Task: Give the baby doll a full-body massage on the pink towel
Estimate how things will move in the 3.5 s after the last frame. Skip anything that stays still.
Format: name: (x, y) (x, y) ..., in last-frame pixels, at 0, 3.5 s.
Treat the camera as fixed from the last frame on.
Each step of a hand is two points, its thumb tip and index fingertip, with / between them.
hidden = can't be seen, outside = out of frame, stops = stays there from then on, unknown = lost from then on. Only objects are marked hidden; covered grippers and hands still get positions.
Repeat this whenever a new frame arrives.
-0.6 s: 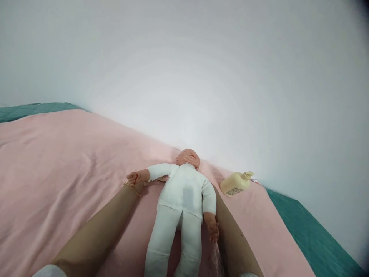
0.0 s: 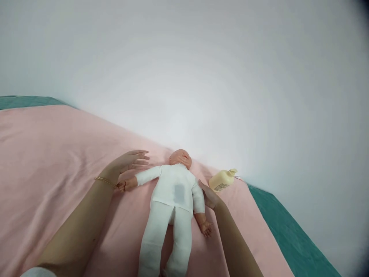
baby doll with white cloth body: (174, 192) (168, 199)

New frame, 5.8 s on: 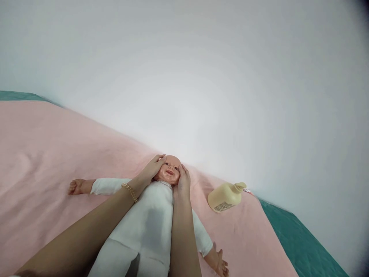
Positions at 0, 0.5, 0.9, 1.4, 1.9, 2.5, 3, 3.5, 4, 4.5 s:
left hand: (166, 156)/(167, 156) (167, 156)/(168, 155) (172, 158)/(165, 156) (171, 161)/(165, 158) (168, 156)/(168, 155) (169, 155)/(167, 156) (171, 162)/(165, 157) (170, 161)/(165, 157) (164, 159)/(166, 156) (166, 156)/(167, 157)

